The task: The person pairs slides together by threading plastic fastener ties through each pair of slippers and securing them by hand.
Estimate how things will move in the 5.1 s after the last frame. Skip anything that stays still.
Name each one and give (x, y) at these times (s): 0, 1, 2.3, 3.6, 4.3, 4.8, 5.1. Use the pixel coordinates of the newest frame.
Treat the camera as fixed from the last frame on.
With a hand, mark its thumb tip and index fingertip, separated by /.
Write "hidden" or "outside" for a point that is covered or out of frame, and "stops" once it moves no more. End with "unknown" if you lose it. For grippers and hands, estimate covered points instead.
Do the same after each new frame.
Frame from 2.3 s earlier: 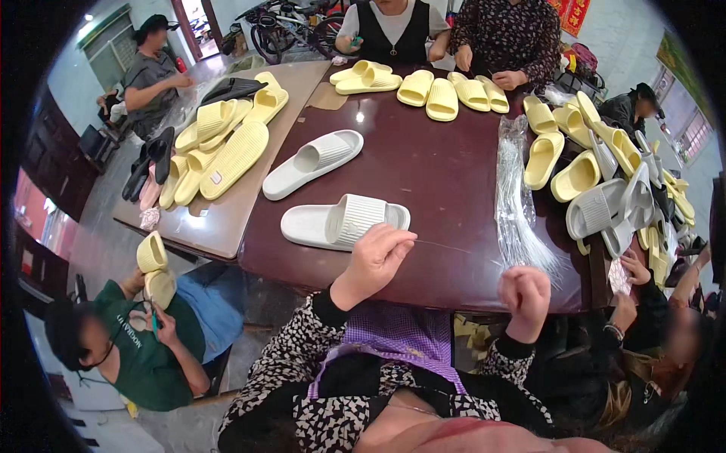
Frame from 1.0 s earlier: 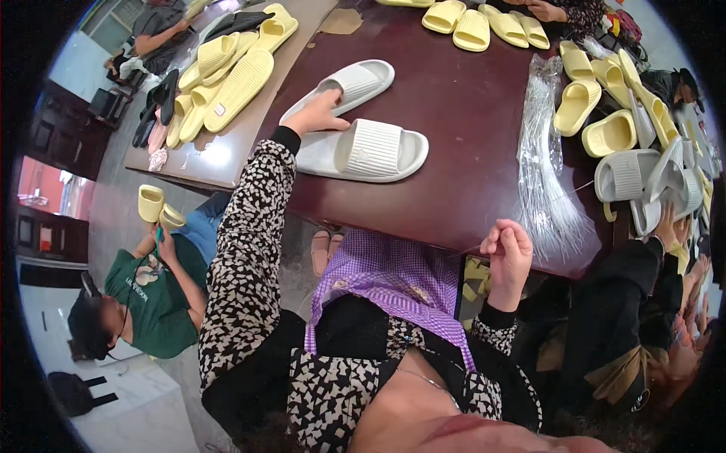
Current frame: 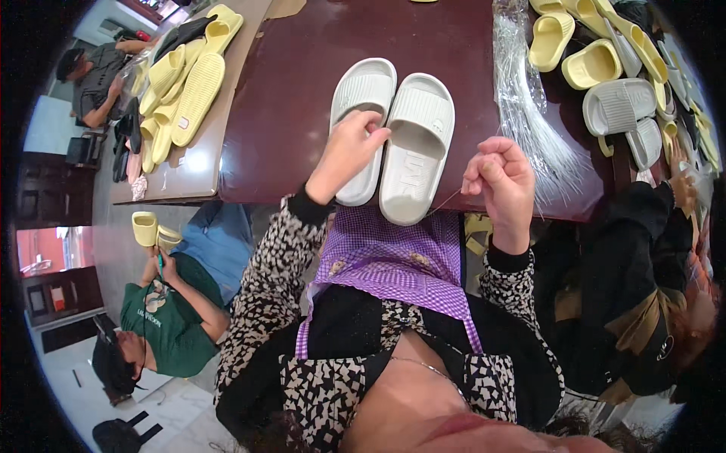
light grey slide sandal: (361, 113) (367, 121) (367, 121) (386, 102) (384, 100) (389, 145) (389, 145)
light grey slide sandal: (416, 147) (421, 130) stops
thin clear plastic fastener tie: (447, 200) (431, 222) (442, 130) (392, 58) (389, 50) (392, 55) (410, 64)
left hand: (389, 134)/(382, 120) (404, 224)/(409, 216) (410, 136)/(408, 134) (416, 112)/(419, 108) (411, 110)/(416, 103) (393, 65)/(397, 58) (396, 76)/(396, 77)
right hand: (483, 157)/(479, 145) (450, 210)/(449, 209) (474, 125)/(480, 127) (403, 64)/(406, 66) (398, 58)/(398, 60) (398, 57)/(396, 59) (412, 65)/(409, 67)

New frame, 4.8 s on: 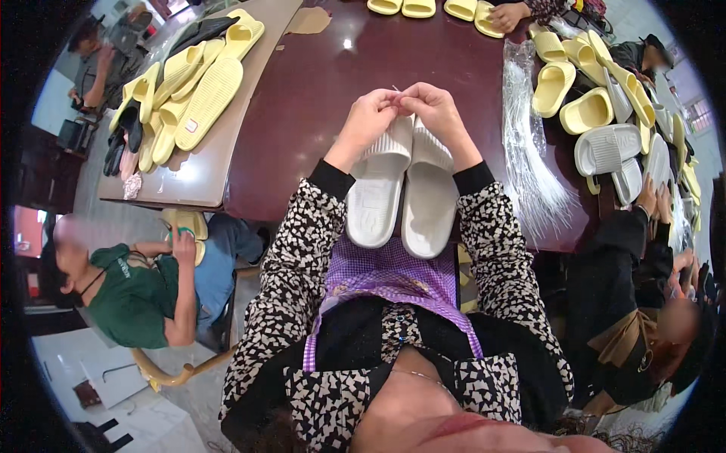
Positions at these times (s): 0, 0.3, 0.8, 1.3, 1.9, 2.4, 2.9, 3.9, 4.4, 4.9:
light grey slide sandal: (378, 179) (378, 179) (378, 179) (378, 179) (378, 179) (378, 179) (378, 179) (385, 172) (395, 169) hidden
light grey slide sandal: (430, 186) (430, 186) (430, 186) (430, 186) (430, 186) (430, 186) (430, 186) (448, 178) (452, 132) hidden
thin clear plastic fastener tie: (397, 95) (411, 105) (409, 108) (409, 116) (408, 116) (408, 116) (407, 118) hidden hidden hidden
left hand: (397, 105)/(401, 98) (394, 114)/(393, 114) (398, 109)/(400, 111) (401, 110)/(401, 110) (398, 114)/(396, 114) (400, 114)/(398, 116) (401, 114)/(404, 112) (355, 106)/(353, 99) (343, 113)/(345, 108) (343, 113)/(345, 107)
right hand: (403, 98)/(400, 99) (414, 108)/(411, 108) (419, 113)/(414, 113) (418, 118)/(415, 118) (416, 121)/(415, 121) (416, 121)/(415, 121) (414, 121)/(415, 122) (431, 180)/(431, 171) (416, 149)/(425, 148) (662, 91)/(661, 83)

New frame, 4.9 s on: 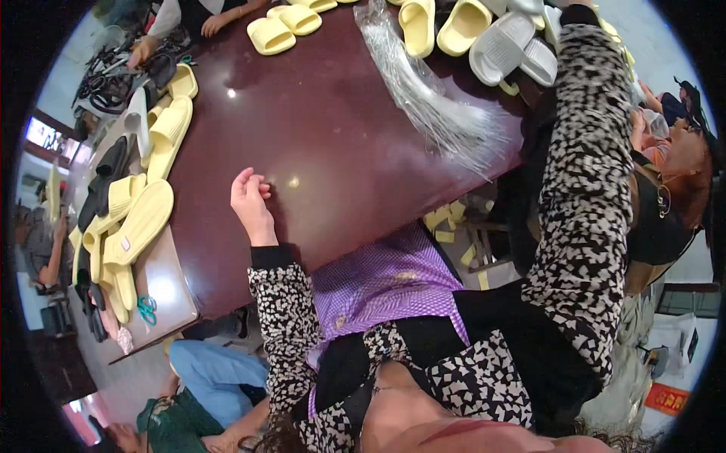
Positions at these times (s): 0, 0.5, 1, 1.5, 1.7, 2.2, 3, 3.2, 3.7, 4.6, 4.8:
right hand: outside (460, 129)/(459, 126) (429, 154)/(427, 147) (418, 158)/(413, 151) (416, 157)/(410, 151) (415, 164)/(405, 153) (406, 203)/(394, 190) (411, 194)/(402, 184) (424, 159)/(423, 145) (424, 142)/(427, 138) (424, 137)/(426, 133)

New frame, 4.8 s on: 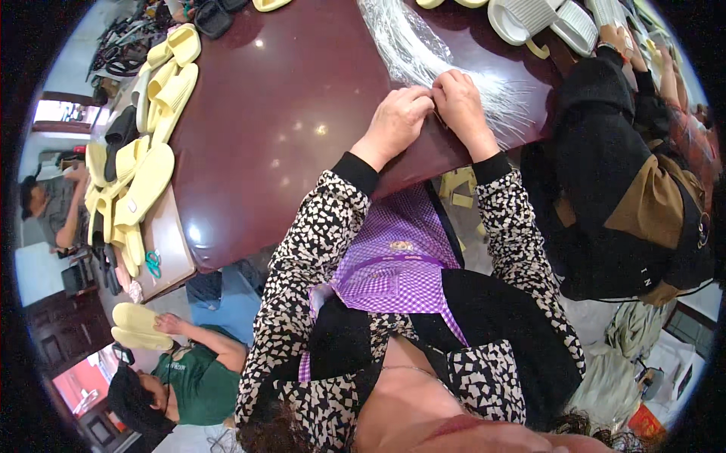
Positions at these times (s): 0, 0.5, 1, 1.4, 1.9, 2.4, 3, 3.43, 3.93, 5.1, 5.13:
thin clear plastic fastener tie: (430, 93) (393, 116) (389, 241) (272, 150) (281, 222) (263, 226) (262, 199) (265, 190) (269, 190) (258, 184) (258, 190)
left hand: (424, 109)/(431, 106) (396, 173)/(398, 172) (342, 254)/(343, 250) (294, 234)/(298, 228) (225, 249)/(226, 245) (204, 257)/(202, 253) (211, 250)/(211, 245) (227, 242)/(228, 242) (233, 243)/(231, 245) (224, 252)/(225, 251) (225, 252)/(225, 251)
right hand: (436, 89)/(438, 85) (438, 72)/(441, 70) (450, 66)/(454, 65) (351, 173)/(339, 159) (365, 176)/(357, 174) (344, 169)/(334, 170) (323, 133)/(318, 132) (335, 122)/(331, 120) (343, 111)/(340, 108) (322, 125)/(319, 126) (321, 127)/(318, 128)

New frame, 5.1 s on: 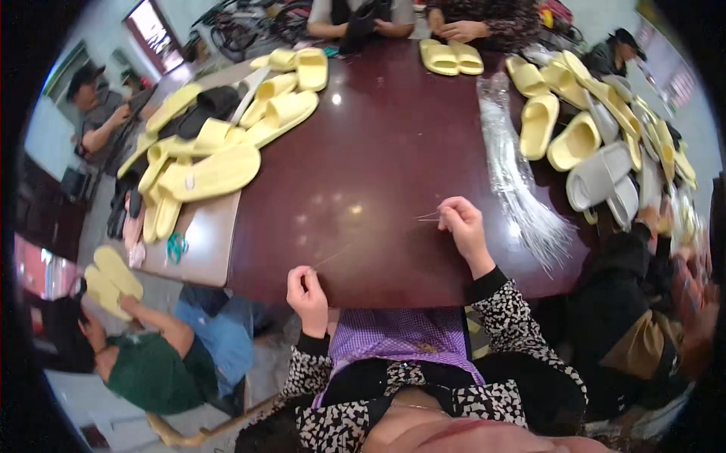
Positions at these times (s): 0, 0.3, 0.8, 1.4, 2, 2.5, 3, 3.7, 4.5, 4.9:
yellow slide sandal: hidden hidden hidden hidden hidden hidden hidden (125, 305) (295, 205) (331, 202)
yellow slide sandal: hidden hidden hidden hidden hidden hidden hidden (154, 288) (333, 239) (361, 243)
thin clear plastic fastener tie: (377, 232) (383, 236) (383, 239) (382, 240) (374, 242) (371, 241) (377, 249) (388, 249) (411, 194) (429, 185)
left hand: (311, 270)/(310, 269) (309, 272)/(310, 271) (310, 271)/(310, 270) (306, 270)/(309, 269) (292, 271)/(297, 271) (284, 276)/(289, 271) (289, 275)/(293, 271) (308, 286)/(309, 281) (290, 246)/(276, 227) (341, 218)/(333, 213)
right hand: (445, 208)/(443, 208) (446, 216)/(443, 217) (451, 210)/(448, 210) (450, 211)/(447, 211) (441, 214)/(443, 213) (439, 213)/(439, 212) (443, 211)/(443, 208) (455, 204)/(453, 203) (468, 197)/(465, 196) (472, 195)/(467, 194)

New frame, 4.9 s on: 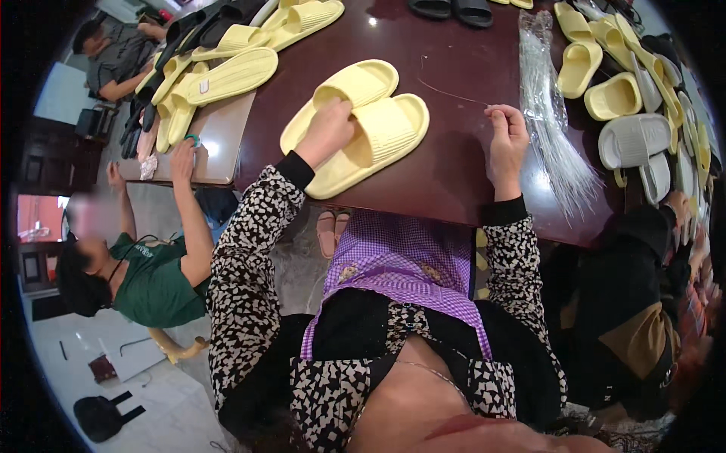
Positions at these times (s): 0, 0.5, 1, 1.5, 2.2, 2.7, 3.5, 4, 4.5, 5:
yellow slide sandal: (343, 97) (397, 134) stops
yellow slide sandal: (372, 144) (451, 161) (453, 159) (453, 159) (453, 159) (453, 159) (454, 159) (451, 162) (452, 163) (447, 176)
thin clear plastic fastener tie: (451, 94) (466, 100) (463, 145) (420, 228) (424, 172) (468, 136) (450, 129) (449, 138) (446, 132) (443, 142)
left hand: (355, 119)/(348, 113) (425, 144)/(413, 139) (427, 154)/(425, 147) (394, 226)/(390, 223) (412, 186)/(401, 191) (428, 163)/(417, 172) (426, 147)/(416, 160) (436, 159)/(427, 169) (431, 152)/(425, 159) (430, 160)/(422, 169)
right hand: (497, 112)/(491, 110) (512, 116)/(507, 113) (509, 149)/(505, 146) (447, 189)/(444, 185) (443, 165)/(437, 154) (502, 109)/(500, 103) (473, 101)/(472, 101) (459, 106)/(461, 110) (453, 108)/(459, 112) (448, 120)/(451, 122)

